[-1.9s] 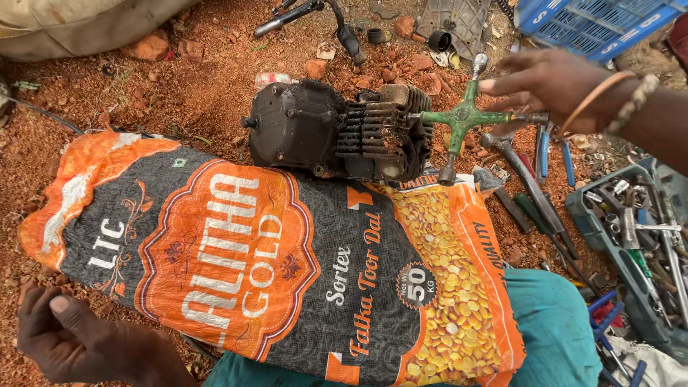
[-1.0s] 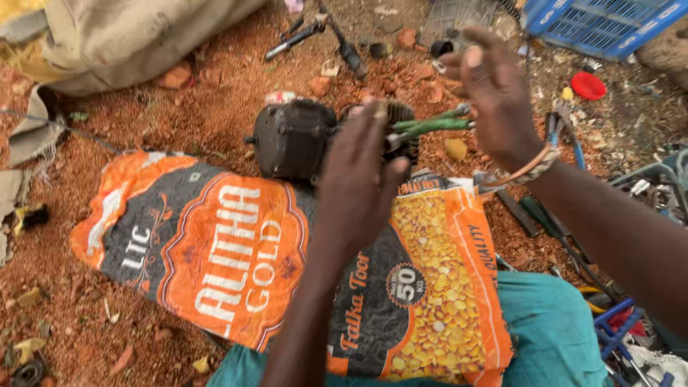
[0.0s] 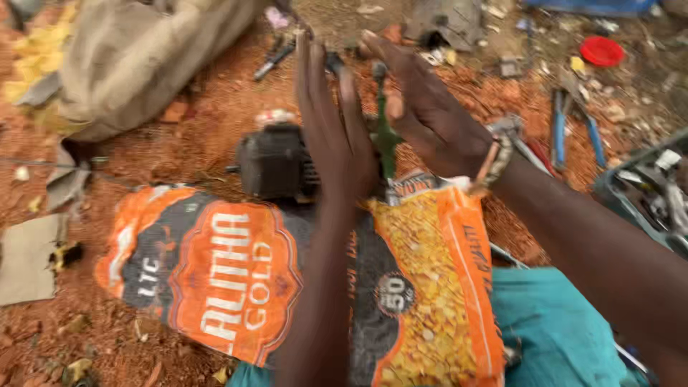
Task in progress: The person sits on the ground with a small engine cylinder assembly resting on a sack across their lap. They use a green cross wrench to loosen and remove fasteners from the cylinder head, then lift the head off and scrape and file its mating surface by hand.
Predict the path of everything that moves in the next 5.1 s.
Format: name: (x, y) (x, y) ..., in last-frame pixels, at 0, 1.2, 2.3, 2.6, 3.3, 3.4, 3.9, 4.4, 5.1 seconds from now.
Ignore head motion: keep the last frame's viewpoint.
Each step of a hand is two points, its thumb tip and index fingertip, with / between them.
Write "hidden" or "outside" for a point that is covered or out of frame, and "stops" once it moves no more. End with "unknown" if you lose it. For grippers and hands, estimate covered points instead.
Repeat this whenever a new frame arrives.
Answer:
green cross wrench: (384, 134) (385, 133) (382, 131) (382, 130) (378, 138) (377, 136) (373, 147) (380, 143) (399, 131)
left hand: (370, 81)/(348, 50) (410, 177)/(403, 173) (366, 168)/(360, 176) (365, 87)/(340, 110) (395, 169)/(396, 162) (341, 145)/(333, 137) (424, 162)/(436, 170) (379, 188)/(359, 170) (263, 279)/(257, 275)
right hand: (388, 112)/(372, 38) (392, 70)/(372, 16) (414, 71)/(409, 49) (404, 53)/(412, 5) (405, 77)/(396, 61) (395, 74)/(388, 44) (351, 110)/(340, 61) (392, 95)/(384, 51) (410, 144)/(403, 130)

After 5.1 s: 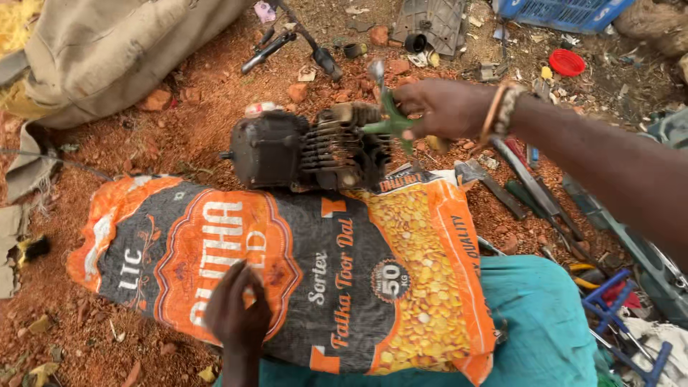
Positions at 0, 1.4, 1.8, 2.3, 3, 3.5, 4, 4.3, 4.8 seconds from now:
green cross wrench: (394, 124) (407, 119) (408, 123) (409, 121) (407, 116) (413, 115) (437, 115) (416, 121) (411, 123)
left hand: (256, 270)/(250, 266) (199, 267)/(198, 265) (198, 267)/(197, 266) (200, 267)/(199, 265) (197, 266)/(195, 264) (197, 265)/(195, 265) (198, 265)/(196, 263) stops
right hand: (406, 136)/(397, 123) (431, 127)/(426, 106) (436, 124)/(433, 116) (428, 117)/(444, 128) (425, 117)/(422, 107) (442, 114)/(438, 107) (466, 111)/(467, 102) (442, 118)/(443, 112) (436, 106)/(449, 126)

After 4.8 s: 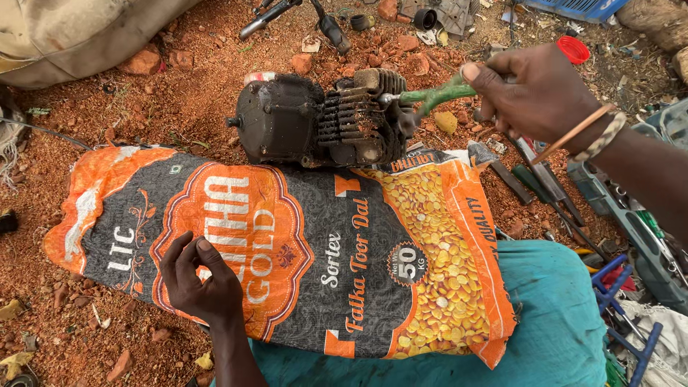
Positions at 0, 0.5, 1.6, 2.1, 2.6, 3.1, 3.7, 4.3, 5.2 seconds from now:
green cross wrench: (439, 95) (439, 89) (434, 93) (438, 95) (438, 92) (487, 91) (477, 190) (468, 188) (481, 182)
left hand: (201, 242)/(198, 241) (203, 242)/(200, 240) (200, 242)/(198, 241) (200, 242)/(198, 240) (200, 241)/(197, 240) (198, 242)/(196, 241) (342, 146)/(345, 134) (362, 103)/(353, 104) (359, 110)/(356, 113)
right hand: (470, 75)/(477, 99) (464, 94)/(464, 82) (443, 109)/(448, 74) (459, 102)/(466, 95) (473, 104)/(459, 83) (525, 98)/(502, 83) (489, 201)/(479, 193) (485, 203)/(473, 191) (491, 197)/(483, 188)

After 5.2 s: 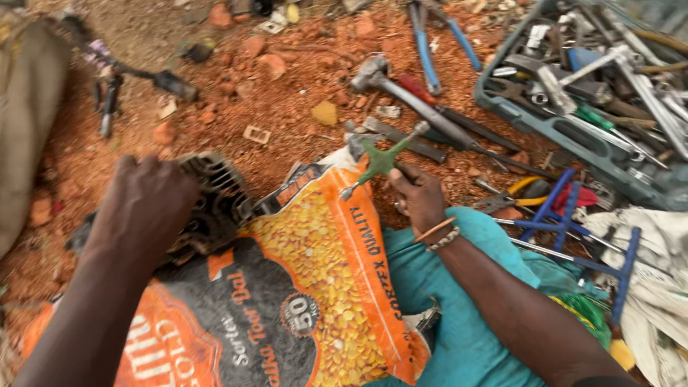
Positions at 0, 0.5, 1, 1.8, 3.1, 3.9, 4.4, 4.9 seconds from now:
green cross wrench: (381, 161) (373, 165) (379, 160) (377, 156) (272, 186) (252, 186) (260, 189) (281, 187)
small black engine with finned cylinder: (177, 215) (189, 213) (185, 213) (161, 225) (153, 217) (153, 217) (153, 217) (144, 224)
left hand: (176, 198)/(177, 200) (173, 204)/(176, 197) (179, 193)/(175, 191) (307, 138)/(285, 136) (338, 357)/(320, 333) (297, 327)/(285, 312) (268, 137)/(242, 156) (279, 142)/(248, 168)
right hand: (394, 175)/(389, 164) (387, 177)/(382, 171) (393, 170)/(387, 163) (377, 170)/(372, 165) (282, 194)/(290, 181) (253, 190)/(285, 181) (251, 211)/(258, 178) (245, 196)/(262, 211)

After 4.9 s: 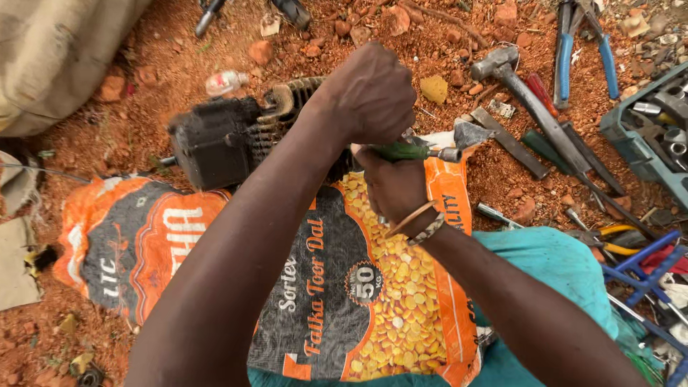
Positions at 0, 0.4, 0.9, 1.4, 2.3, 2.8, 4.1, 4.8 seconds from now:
green cross wrench: (396, 149) (380, 140) (363, 147) (367, 147) (379, 149) (377, 129) (368, 171) (378, 170)
small black engine with finned cylinder: (254, 138) (232, 144) (228, 148) (234, 143) (234, 141) (229, 146) (228, 143) (239, 134)
left hand: (408, 102)/(367, 118) (378, 97)/(350, 105) (351, 106)/(335, 107) (368, 97)/(355, 107) (372, 104)/(364, 114) (357, 148)/(349, 108) (351, 170)/(339, 141) (369, 139)/(362, 132)
right hand: (356, 145)/(369, 167) (342, 148)/(348, 150) (330, 146)/(331, 141) (336, 134)/(339, 153) (352, 155)/(348, 142) (327, 133)/(317, 126) (324, 175)/(328, 177) (334, 184)/(333, 190)

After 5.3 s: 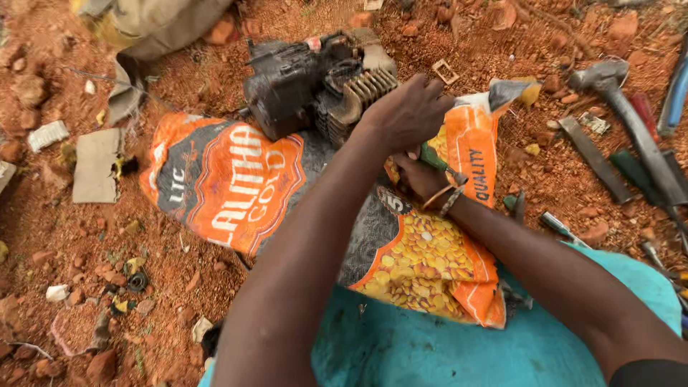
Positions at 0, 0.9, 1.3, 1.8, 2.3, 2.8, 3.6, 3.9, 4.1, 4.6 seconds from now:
left hand: (424, 124)/(418, 116) (395, 203)/(390, 186) (382, 214)/(379, 189) (381, 223)/(380, 205) (380, 220)/(377, 204) (381, 222)/(380, 211) stops
right hand: (390, 152)/(384, 160) (439, 127)/(442, 99) (429, 170)/(433, 148) (428, 177)/(426, 148) (443, 165)/(448, 160) (425, 177)/(425, 181) (435, 166)/(430, 179) (442, 169)/(453, 155) (454, 161)/(446, 174) (442, 169)/(431, 181)

